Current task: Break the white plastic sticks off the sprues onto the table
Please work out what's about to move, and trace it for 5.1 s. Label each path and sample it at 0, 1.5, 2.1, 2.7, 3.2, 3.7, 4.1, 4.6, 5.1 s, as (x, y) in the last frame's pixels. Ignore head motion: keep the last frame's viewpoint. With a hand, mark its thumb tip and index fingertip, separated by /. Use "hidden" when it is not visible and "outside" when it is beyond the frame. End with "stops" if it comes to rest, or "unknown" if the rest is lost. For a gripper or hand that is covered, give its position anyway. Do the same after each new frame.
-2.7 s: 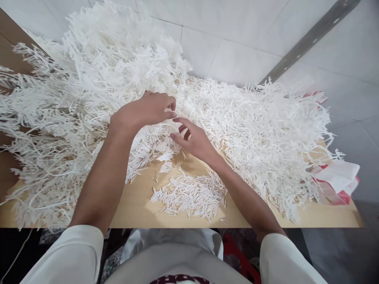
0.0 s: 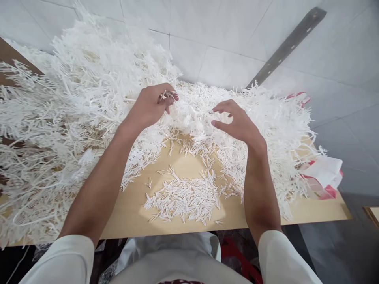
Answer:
white branched plastic sprue: (192, 118) (200, 119) (199, 122) (211, 123) (269, 111) (230, 114) (246, 110) (247, 113) (202, 144)
left hand: (174, 100)/(179, 101) (194, 109)/(193, 97) (181, 107)/(176, 104) (182, 116)/(184, 110) (163, 98)/(159, 85) (193, 120)/(190, 112) (183, 136)/(185, 134) (179, 128)/(183, 123) (210, 111)/(206, 114)
right hand: (212, 121)/(212, 113) (209, 103)/(206, 110) (214, 118)/(218, 123) (232, 105)/(230, 112) (303, 85)/(296, 97) (247, 90)/(242, 100) (277, 76)/(268, 89) (275, 76)/(264, 92) (200, 133)/(205, 134)

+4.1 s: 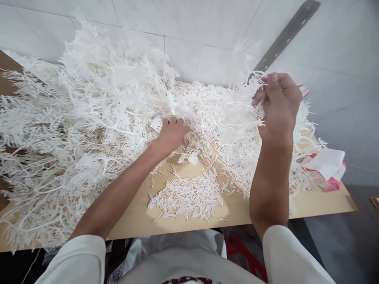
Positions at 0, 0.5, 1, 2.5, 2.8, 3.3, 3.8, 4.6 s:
white branched plastic sprue: (243, 106) (243, 109) (201, 142) (195, 143) (194, 148) stops
left hand: (182, 136)/(184, 134) (178, 128)/(181, 123) (208, 109)/(204, 112) (193, 119)/(186, 121) (185, 126)/(184, 126) (182, 122)/(179, 125) (186, 124)/(183, 127) (186, 126)/(183, 129)
right hand: (272, 71)/(264, 84) (270, 71)/(260, 87) (199, 132)/(204, 132) (193, 119)/(194, 121) (192, 115)/(193, 122) (196, 117)/(197, 122) (191, 119)/(189, 121) (191, 120)/(189, 118)

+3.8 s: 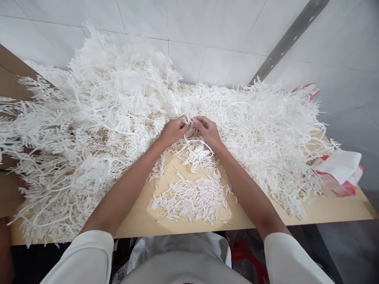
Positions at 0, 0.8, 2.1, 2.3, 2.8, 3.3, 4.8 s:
right hand: (194, 120)/(192, 122) (194, 122)/(192, 120) (192, 125)/(195, 130) (192, 127)/(194, 131) (192, 131)/(192, 133) (193, 125)/(193, 125) (191, 125)/(196, 128)

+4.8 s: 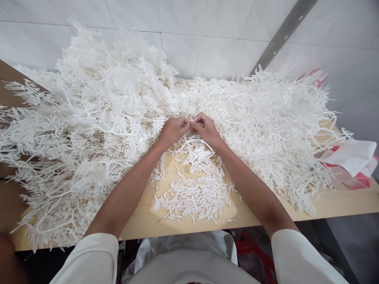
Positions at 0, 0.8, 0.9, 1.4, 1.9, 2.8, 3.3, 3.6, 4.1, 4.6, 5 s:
left hand: (190, 123)/(184, 130) (188, 124)/(185, 128) (188, 126)/(186, 128) (188, 129)/(186, 124) (191, 123)/(188, 127) (188, 121)/(188, 117) (187, 121)/(191, 116) (189, 123)/(190, 121) (183, 118)/(184, 120) (186, 123)/(188, 123) (187, 124)/(186, 125)
right hand: (189, 122)/(195, 124) (193, 120)/(193, 122) (189, 121)/(191, 123) (187, 126)/(193, 129) (196, 116)/(200, 120) (191, 122)/(193, 127) (190, 123)/(190, 126) (192, 121)/(195, 128) (192, 126)/(196, 131) stops

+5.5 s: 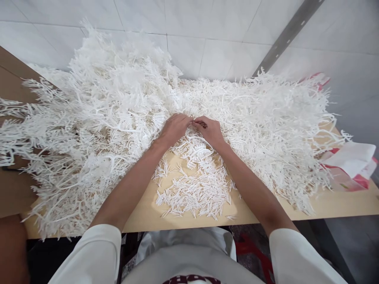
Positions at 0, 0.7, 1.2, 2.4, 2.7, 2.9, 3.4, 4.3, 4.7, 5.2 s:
left hand: (189, 122)/(191, 123) (193, 129)/(193, 129) (187, 118)/(188, 119) (192, 123)/(191, 124) (192, 121)/(190, 124) (192, 122)/(190, 127) (192, 119)/(192, 121) (192, 129)/(197, 121) (193, 124)/(193, 126) (187, 119)/(186, 123)
right hand: (194, 124)/(193, 122) (197, 128)/(202, 130) (198, 126)/(196, 126) (193, 127)/(193, 129) (192, 125)/(190, 127) (194, 128)/(195, 133) (195, 124)/(193, 120) (199, 125)/(198, 124) (198, 127)/(198, 126) (194, 131)/(195, 131)

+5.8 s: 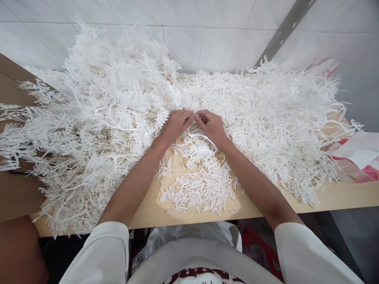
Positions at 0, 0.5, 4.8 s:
right hand: (195, 116)/(194, 115) (194, 119)/(196, 121) (199, 132)/(197, 123)

